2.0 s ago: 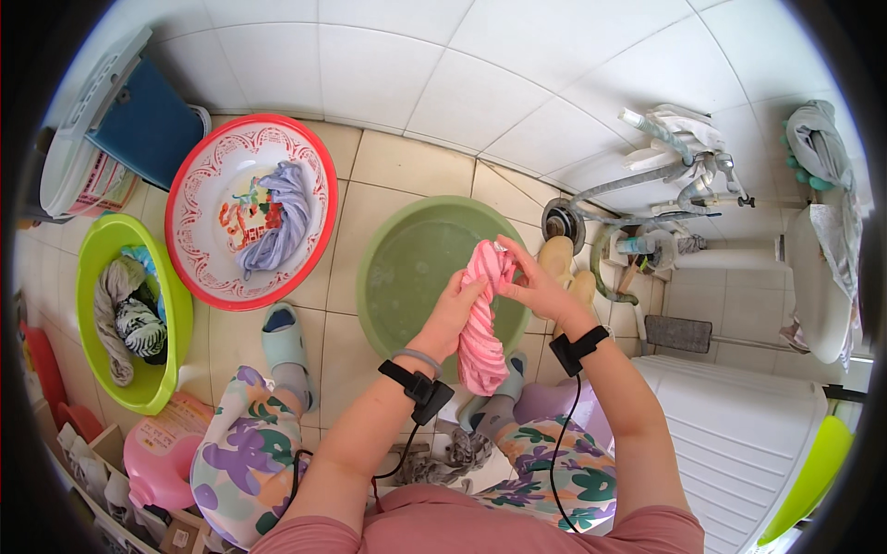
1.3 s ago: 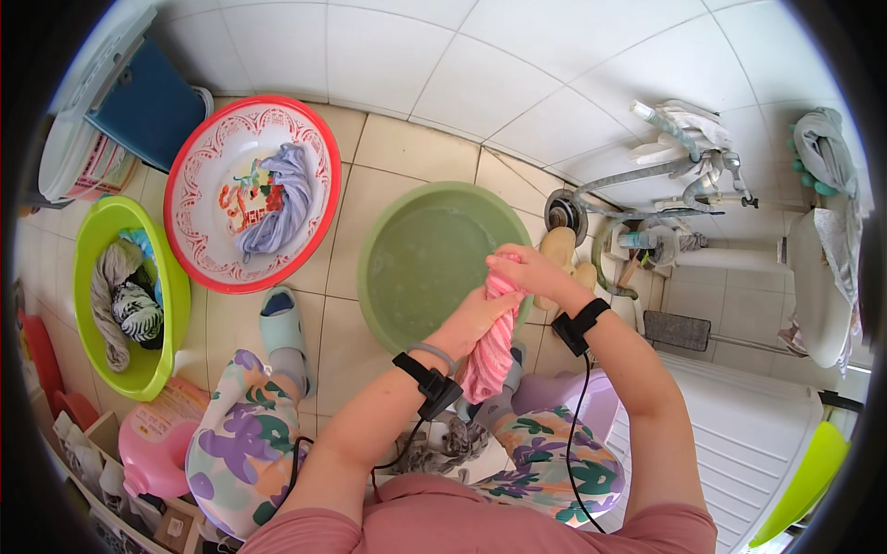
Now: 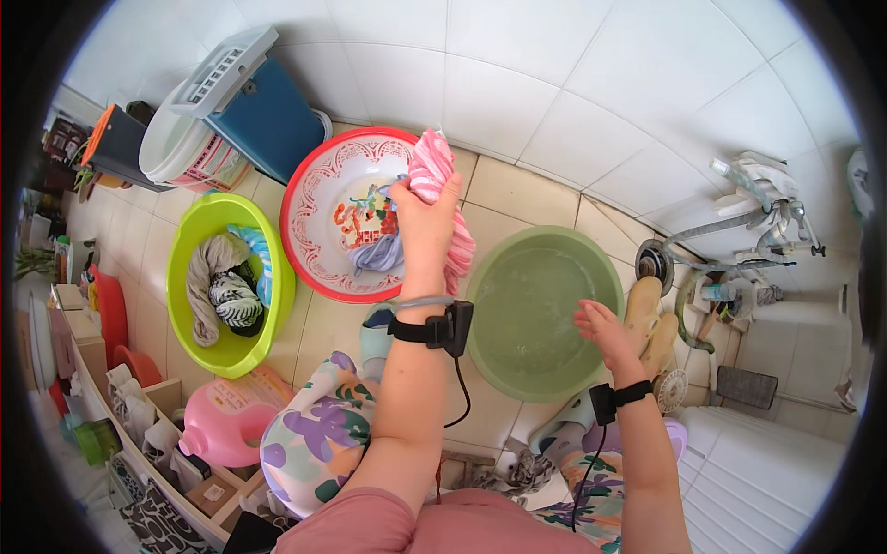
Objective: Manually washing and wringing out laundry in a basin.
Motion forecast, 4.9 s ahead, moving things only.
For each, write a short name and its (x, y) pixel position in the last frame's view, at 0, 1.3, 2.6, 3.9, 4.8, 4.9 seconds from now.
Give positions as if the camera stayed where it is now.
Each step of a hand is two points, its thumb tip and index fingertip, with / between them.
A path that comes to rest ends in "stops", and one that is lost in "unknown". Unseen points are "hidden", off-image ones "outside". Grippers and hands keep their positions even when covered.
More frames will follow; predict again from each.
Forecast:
pink and white striped towel: (441, 208) (402, 221) stops
blue and white striped towel: (258, 256) (277, 254) (549, 330) (520, 314) (540, 296) (534, 296)
left hand: (454, 177)/(413, 180) (286, 276)/(277, 274) (548, 344)/(550, 312) (516, 303)/(513, 283) (556, 315)/(556, 305) (544, 313)/(543, 311)
right hand: (590, 305)/(581, 304) (570, 329)/(565, 328) (594, 294)/(582, 288) (550, 310)/(563, 292) (542, 322)/(552, 302) (541, 320)/(550, 310)

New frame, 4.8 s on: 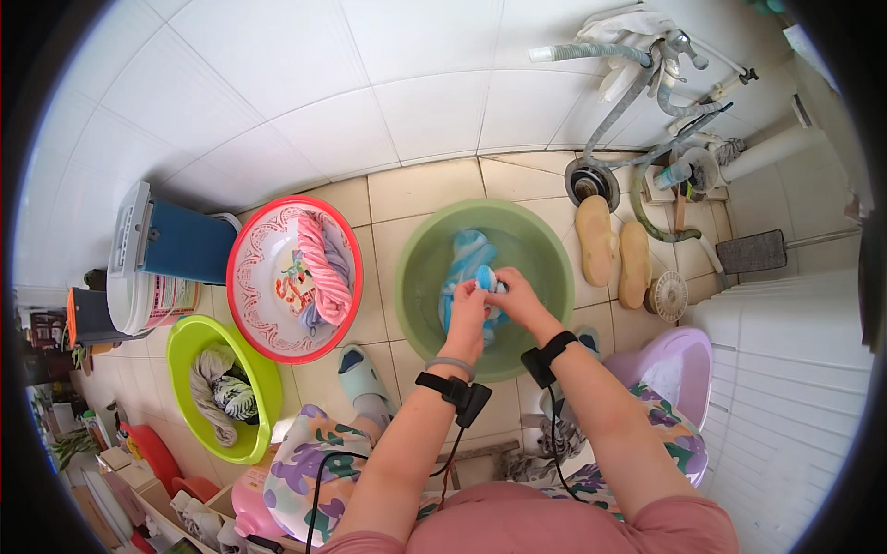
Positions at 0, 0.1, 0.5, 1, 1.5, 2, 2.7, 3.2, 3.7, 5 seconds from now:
blue and white striped towel: (471, 277) (466, 279) (461, 279) (451, 277) (447, 276) (454, 277) (451, 279) (452, 278) (461, 280) (476, 277)
left hand: (485, 291)/(484, 280) (475, 293)/(479, 290) (473, 290)/(485, 286) (469, 284)/(480, 281) (459, 285)/(468, 283) (471, 275)/(478, 278) (467, 266)/(483, 275) (471, 276)/(483, 276) (456, 283)/(469, 296) (467, 282)/(476, 283)
right hand: (483, 300)/(485, 276) (479, 300)/(485, 285) (477, 299)/(485, 291) (471, 282)/(478, 274) (461, 291)/(470, 288) (497, 286)/(504, 263) (479, 313)/(474, 286) (478, 275)/(488, 278) (507, 287)/(516, 279) (483, 291)/(489, 293)

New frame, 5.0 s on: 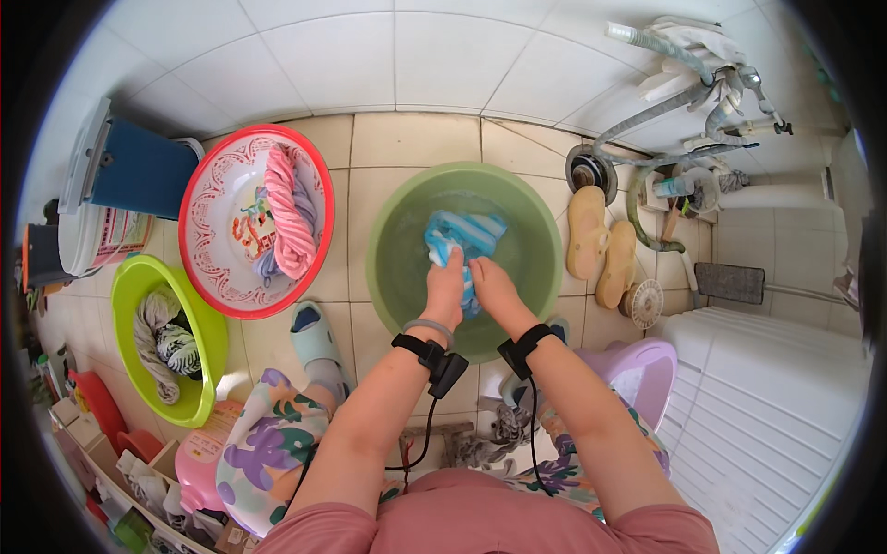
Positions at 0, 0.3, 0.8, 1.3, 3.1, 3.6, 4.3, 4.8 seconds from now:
blue and white striped towel: (460, 247) (471, 247) (456, 261) (466, 257) (456, 263) (453, 280) (464, 274) (455, 285)
left hand: (451, 250)/(459, 252) (474, 269)/(473, 267) (449, 256)/(458, 257) (434, 223)/(434, 221) (435, 236)/(438, 239) (433, 231)/(445, 239) (431, 227)/(445, 229) (431, 233)/(443, 239)
right hand: (467, 263)/(470, 266) (473, 260)/(481, 244) (445, 289)/(447, 278) (484, 237)/(489, 230) (480, 244)/(487, 228) (447, 290)/(443, 264) (472, 236)/(478, 234) (442, 280)/(443, 261)

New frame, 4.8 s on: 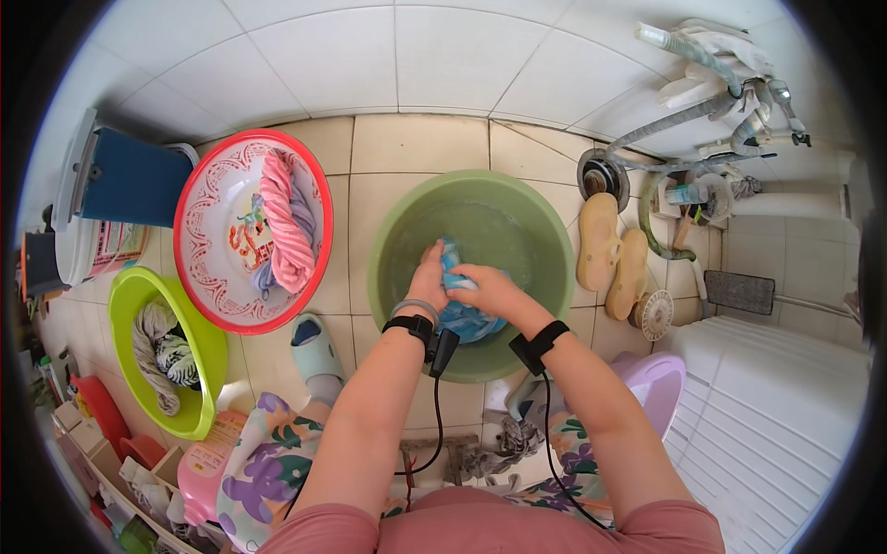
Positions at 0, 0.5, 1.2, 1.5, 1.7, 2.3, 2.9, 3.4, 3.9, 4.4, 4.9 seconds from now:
blue and white striped towel: (464, 298) (473, 293) (478, 265) (481, 261) (482, 261) (512, 279) (524, 283) (550, 283) (531, 295) (511, 320) (485, 302)
left hand: (440, 242)/(452, 247) (438, 242)/(451, 245) (461, 297)/(464, 298) (456, 290)/(457, 290) (458, 288)/(459, 288) (475, 294)/(463, 257) (511, 286)/(446, 204) (525, 261)/(512, 218) (514, 277)/(525, 231) (490, 301)/(477, 240) (448, 260)/(495, 258)
right hand: (452, 295)/(452, 273) (468, 244)/(476, 245) (467, 284)/(477, 275) (479, 282)/(509, 266) (490, 293)/(507, 271) (537, 286)/(543, 256) (604, 419)/(611, 365) (614, 313)/(613, 278) (518, 354)/(595, 230) (522, 325)/(532, 254) (511, 345)/(507, 304)

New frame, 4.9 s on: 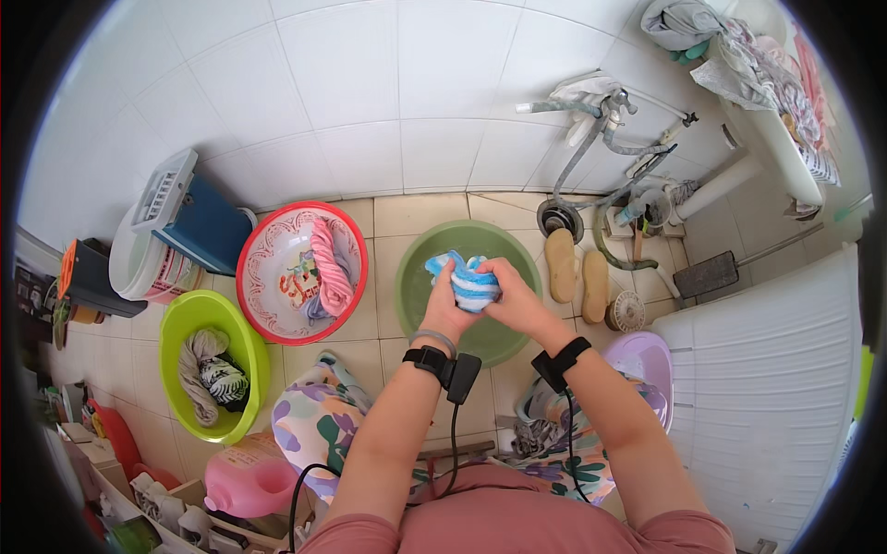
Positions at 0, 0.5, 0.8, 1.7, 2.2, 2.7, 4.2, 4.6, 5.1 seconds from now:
blue and white striped towel: (468, 281) (475, 279) (483, 292) (485, 290) (487, 304) (484, 290) (473, 262) (486, 265) (479, 262)
left hand: (443, 262)/(473, 261) (453, 273)/(476, 264) (472, 284)/(486, 285) (473, 274)/(490, 280) (472, 286)/(470, 288) (456, 273)/(471, 276) (468, 259)/(466, 242) (487, 262)/(493, 253) (491, 301)/(494, 296)
right hand: (488, 301)/(479, 270) (514, 244)/(474, 252) (481, 246)/(467, 249) (495, 239)/(478, 237) (475, 267)/(476, 269) (469, 265)/(474, 259) (485, 230)/(471, 243) (473, 226)/(463, 235) (460, 250)/(460, 261)

